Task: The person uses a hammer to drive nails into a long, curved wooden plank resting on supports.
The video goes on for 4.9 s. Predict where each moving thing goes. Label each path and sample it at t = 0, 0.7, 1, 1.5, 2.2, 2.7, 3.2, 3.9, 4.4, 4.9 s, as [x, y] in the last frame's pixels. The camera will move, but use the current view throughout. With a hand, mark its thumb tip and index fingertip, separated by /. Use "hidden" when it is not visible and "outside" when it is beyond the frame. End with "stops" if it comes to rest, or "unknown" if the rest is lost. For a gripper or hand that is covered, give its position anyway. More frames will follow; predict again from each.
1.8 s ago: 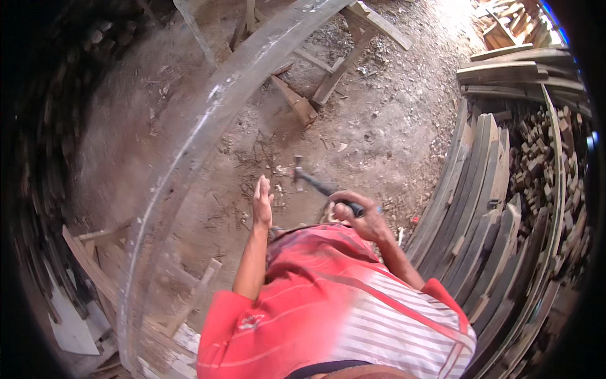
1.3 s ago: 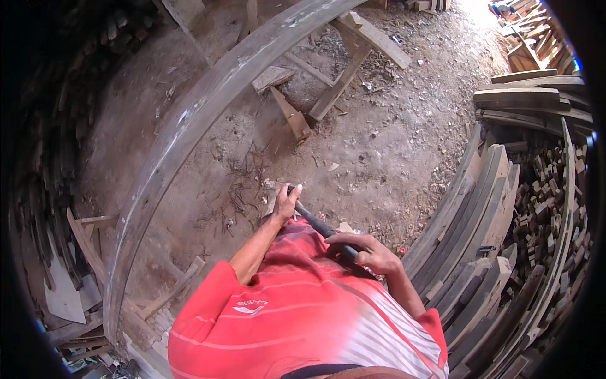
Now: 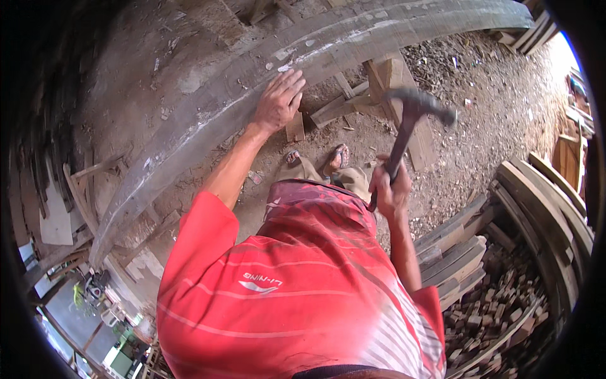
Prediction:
claw hammer with dark handle: [399, 147] [330, 78] [324, 74] [329, 57] [325, 73] [327, 71] [332, 66] [328, 60] [309, 34] [322, 65]
left hand: [301, 95]/[303, 81] [215, 99]/[196, 93] [215, 98]/[197, 92] [217, 98]/[199, 92] [211, 101]/[197, 94] [209, 102]/[196, 96] stops
right hand: [380, 166]/[380, 159] [332, 95]/[338, 86] [325, 91]/[333, 84] [322, 77]/[332, 75] [332, 90]/[343, 82] [337, 86]/[348, 77] [345, 84]/[357, 77] [338, 78]/[353, 71] [305, 61]/[321, 55] [334, 80]/[349, 75]

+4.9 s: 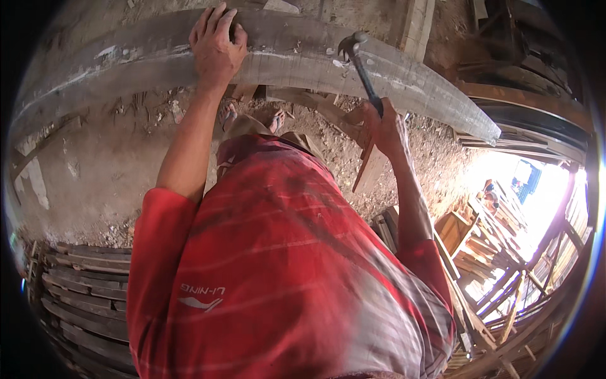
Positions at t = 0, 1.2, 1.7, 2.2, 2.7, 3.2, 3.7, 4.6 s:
claw hammer with dark handle: [367, 85] [370, 82] [391, 129] [365, 148] [373, 117] [365, 105] [367, 86] [411, 73]
left hand: [239, 24]/[237, 9] [237, 25]/[234, 11] [240, 26]/[235, 13] [344, 60]/[342, 54] [330, 62]/[332, 56] [320, 63]/[322, 52] [331, 62]/[324, 52] [319, 52]/[320, 43]
right hand: [369, 105]/[378, 108] [370, 104]/[380, 107] [385, 142]/[386, 151] [358, 161]/[354, 167] [367, 133]/[365, 138] [364, 124]/[362, 128] [362, 98]/[366, 103] [391, 83]/[399, 84]

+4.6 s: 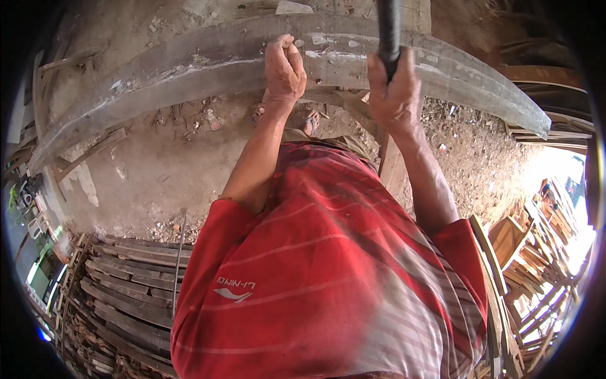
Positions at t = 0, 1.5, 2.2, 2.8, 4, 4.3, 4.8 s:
claw hammer with dark handle: [389, 43] [361, 73] [353, 84] [347, 94] [288, 78] [285, 45] [307, 15]
left hand: [292, 47]/[290, 38] [297, 50]/[295, 40] [272, 42]/[269, 32] [265, 47]/[262, 35] [263, 45]/[262, 36] [259, 51]/[259, 41] [257, 45]/[256, 36]
right hand: [364, 60]/[381, 60] [362, 92]/[366, 65] [346, 102]/[356, 73] [349, 97]/[354, 76] [271, 86]/[271, 74] [267, 52]/[276, 37] outside/[273, 2]

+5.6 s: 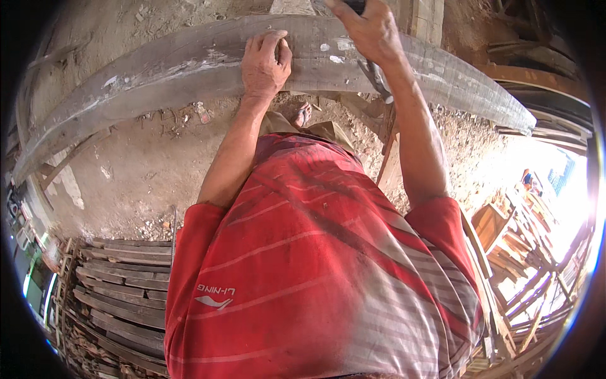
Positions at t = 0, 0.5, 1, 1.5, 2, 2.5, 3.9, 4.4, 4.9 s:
claw hammer with dark handle: [365, 43] [360, 48] [320, 86] [364, 52] [406, 62] [420, 110] [433, 114] [420, 82] [408, 44]
left hand: [283, 43]/[284, 33] [284, 41]/[285, 33] [284, 43]/[284, 33] [282, 43]/[282, 33] [278, 43]/[278, 33] [274, 44]/[272, 32] [288, 48]/[287, 32] [339, 68]/[351, 23] [343, 62]/[352, 28]
right hand: [334, 0]/[352, 13] outside [296, 90]/[305, 72] outside/[335, 5] [396, 40]/[389, 38] [440, 121]/[423, 105] [413, 113]/[415, 102] [441, 57]/[437, 66] [431, 7]/[425, 26]

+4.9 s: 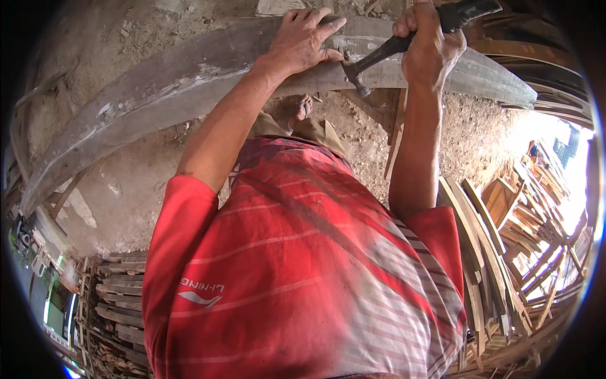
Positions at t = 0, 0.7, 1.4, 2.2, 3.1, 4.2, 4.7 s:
claw hammer with dark handle: [407, 40] [375, 33] [283, 69] [432, 101] [390, 97] [391, 83] [404, 88]
left hand: [340, 58]/[344, 22] [336, 51]/[339, 25] [334, 56]/[344, 28] [329, 59]/[330, 50] [316, 52]/[320, 38] [314, 51]/[316, 38] [332, 56]/[334, 44]
right hand: outside/[423, 19] [351, 3]/[366, 20] [254, 61]/[250, 51] [478, 136]/[462, 122] [383, 123]/[391, 112] [381, 113]/[390, 107] [395, 110]/[402, 106]

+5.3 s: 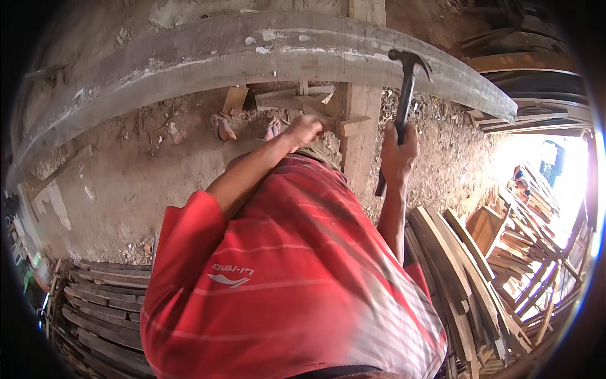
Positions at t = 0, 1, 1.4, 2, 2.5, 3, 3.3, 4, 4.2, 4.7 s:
claw hammer with dark handle: [402, 110] [318, 98] [338, 74] [371, 44] [309, 39] [290, 32] [293, 27] outside outside [291, 10]
left hand: [322, 124]/[327, 126] [236, 69]/[257, 53] [238, 68]/[257, 52] [269, 53]/[265, 43] [276, 56]/[276, 45] stops
right hand: [389, 124]/[392, 132] [328, 113]/[334, 98] [340, 94]/[338, 69] [384, 24]/[379, 27] [273, 43]/[289, 33] [281, 29]/[291, 14] [290, 19]/[292, 5] outside outside outside

